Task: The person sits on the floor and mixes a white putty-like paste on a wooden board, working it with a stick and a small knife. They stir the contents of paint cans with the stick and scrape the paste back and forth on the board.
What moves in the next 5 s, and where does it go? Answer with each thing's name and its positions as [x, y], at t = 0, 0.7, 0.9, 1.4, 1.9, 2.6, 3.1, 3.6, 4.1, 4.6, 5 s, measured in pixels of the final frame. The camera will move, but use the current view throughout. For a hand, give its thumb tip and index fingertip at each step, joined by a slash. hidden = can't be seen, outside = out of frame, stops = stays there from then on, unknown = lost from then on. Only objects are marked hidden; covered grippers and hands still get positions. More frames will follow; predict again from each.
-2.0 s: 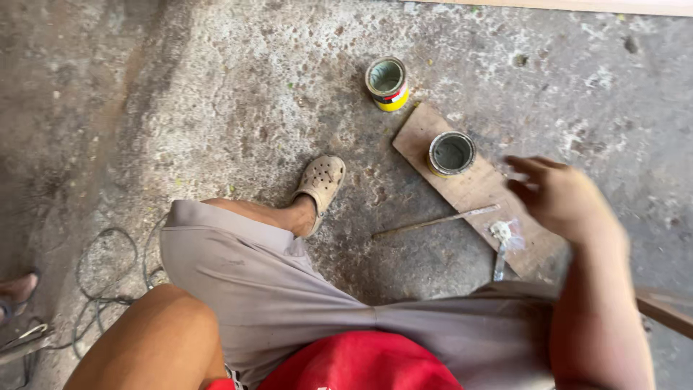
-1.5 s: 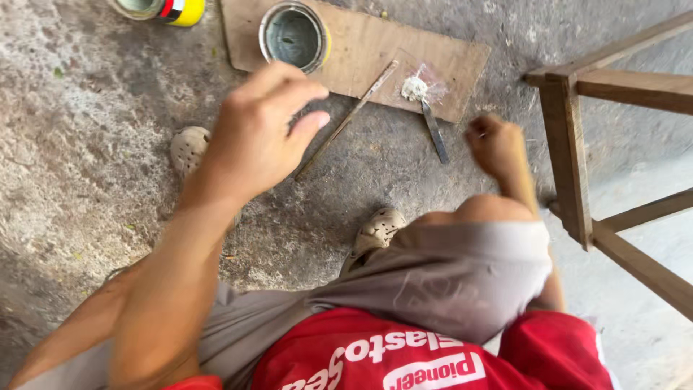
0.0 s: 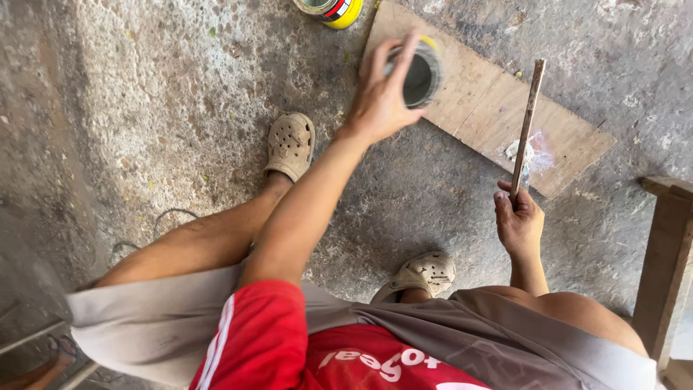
yellow and black epoxy can: [413, 73] [290, 110] stops
yellow and red epoxy can: [330, 10] [370, 66] [380, 80] [403, 113] [425, 140] [440, 139] [435, 136] [434, 130] [439, 130] [461, 165] [453, 156]
long thin wooden stick: [527, 130] [539, 124] [539, 146] [635, 185] [516, 224] [512, 196] [518, 198] [506, 190] [504, 192] [507, 207] [495, 206]
right hand: [499, 194]/[501, 185] [524, 194]/[528, 181] [531, 213]/[530, 200] [665, 237]/[668, 212] [520, 193]/[520, 197] [482, 185]/[487, 194] [490, 183]/[493, 195] [482, 171]/[487, 181] [474, 180]/[477, 185] [477, 194]/[474, 194] [459, 187]/[456, 196]

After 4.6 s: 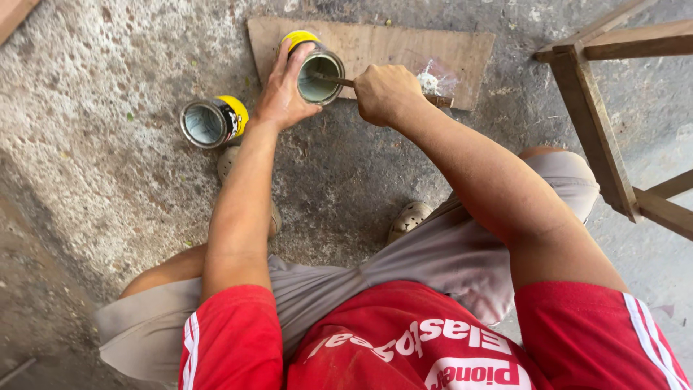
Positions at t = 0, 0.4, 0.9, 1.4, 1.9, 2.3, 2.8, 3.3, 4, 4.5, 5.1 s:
long thin wooden stick: [381, 89] [376, 96] [364, 105] [367, 104] [362, 107] [364, 97] [358, 100] [374, 84] [377, 79] [379, 92] [358, 95]
left hand: [322, 107]/[313, 41] [322, 110]/[310, 45] [319, 110]/[300, 44] [320, 111]/[300, 44] [319, 112]/[299, 45] [317, 110]/[293, 42] [314, 112]/[296, 42] [327, 99]/[301, 22] [328, 99]/[302, 14] [327, 94]/[295, 27] [318, 110]/[290, 38]
right hand: [375, 99]/[376, 102] [360, 103]/[365, 112] [357, 111]/[359, 117] [350, 106]/[357, 115] [349, 112]/[351, 118] [350, 95]/[356, 107] [344, 108]/[348, 114] [360, 91]/[360, 93] [362, 82]/[366, 86] [358, 88]/[366, 94] [350, 95]/[355, 99]

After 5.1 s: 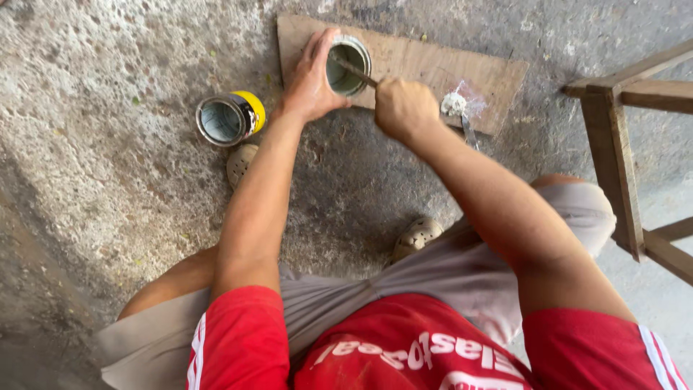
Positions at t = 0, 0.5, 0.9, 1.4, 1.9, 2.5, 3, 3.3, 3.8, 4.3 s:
long thin wooden stick: [398, 96] [406, 95] [412, 95] [412, 98] [405, 103] [400, 100] [403, 98] [400, 94] [408, 101] [446, 89]
left hand: [350, 106]/[334, 28] [353, 102]/[339, 26] [355, 99]/[348, 26] [347, 108]/[346, 30] [342, 109]/[342, 32] [336, 109]/[334, 31] [343, 106]/[342, 28] [341, 105]/[339, 27] [339, 106]/[351, 34] [349, 101]/[346, 27]
right hand: [391, 96]/[394, 101] [399, 92]/[403, 104] [401, 93]/[400, 99] [400, 96]/[401, 106] [397, 103]/[395, 107] [392, 103]/[390, 108] [387, 92]/[388, 103] [395, 95]/[394, 103] [398, 98]/[400, 108] [433, 87]/[432, 95]

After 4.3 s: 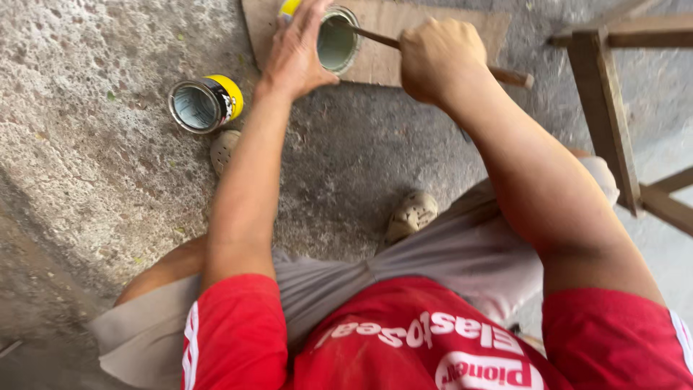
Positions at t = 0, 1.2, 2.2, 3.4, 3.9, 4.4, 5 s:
yellow and red epoxy can: [328, 37] [344, 11] hidden [323, 35] [323, 37] [322, 39] [320, 49]
long thin wooden stick: [435, 53] [425, 55] [426, 59] [432, 33] [430, 54] [423, 54] [497, 49]
left hand: [338, 77]/outside [364, 26]/outside unknown
right hand: [421, 52]/[421, 61] [409, 48]/[410, 12] [416, 56]/[408, 31] [436, 42]/[399, 8] [415, 51]/[400, 11] [412, 55]/[396, 13] [438, 37]/[409, 31]

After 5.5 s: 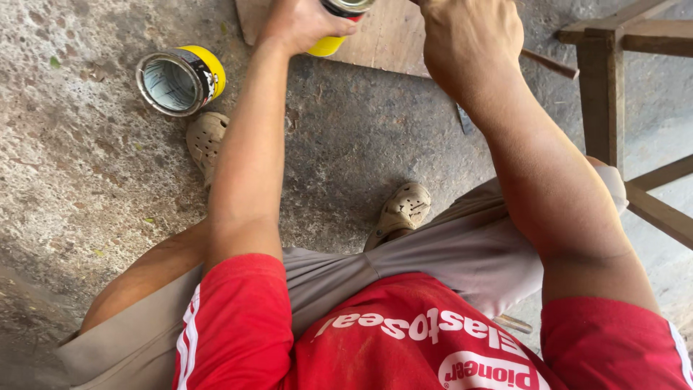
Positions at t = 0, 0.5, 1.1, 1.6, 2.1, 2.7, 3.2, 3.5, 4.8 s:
yellow and red epoxy can: [338, 16] [350, 18] [345, 18] [346, 19] [337, 30] [346, 20] [326, 24] [329, 29] [368, 40]
long thin wooden stick: [531, 57] [468, 55] [451, 55] [456, 61] [506, 88] [437, 60] [519, 92] [473, 69] [517, 122]
left hand: [355, 30]/outside [369, 25]/[348, 6] [362, 32]/outside [361, 32]/outside [356, 33]/[336, 11] [359, 44]/outside [340, 39]/outside [344, 42]/[323, 6] [382, 48]/[351, 1]
right hand: [457, 11]/outside [444, 34]/outside [429, 41]/[429, 23] [440, 42]/[434, 27] [426, 32]/[423, 36] [410, 40]/[410, 34] [433, 39]/[428, 40] [432, 55]/[428, 61] [444, 62]/[445, 64]

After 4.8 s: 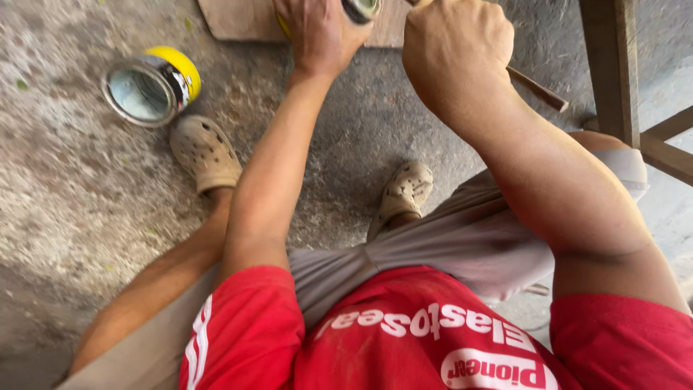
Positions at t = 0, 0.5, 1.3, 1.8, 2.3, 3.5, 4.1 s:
yellow and red epoxy can: [352, 11] [340, 9] outside stops
long thin wooden stick: [520, 79] [454, 44] [441, 59] [366, 86] [391, 96] [387, 119] [385, 112]
small metal knife: hidden hidden [454, 59] [443, 68] [464, 65] [443, 64] [435, 69]
left hand: [368, 17]/outside [364, 20]/outside [346, 51]/[337, 29] [365, 94]/[357, 102] [384, 115]/[379, 95] [390, 120]/[394, 112] [384, 118]/[381, 107]
right hand: [435, 25]/[437, 26] [422, 23]/[421, 24] [437, 88]/[430, 84] [448, 89]/[466, 70] [472, 84]/[473, 74] [459, 91]/[454, 68] [454, 93]/[449, 73]

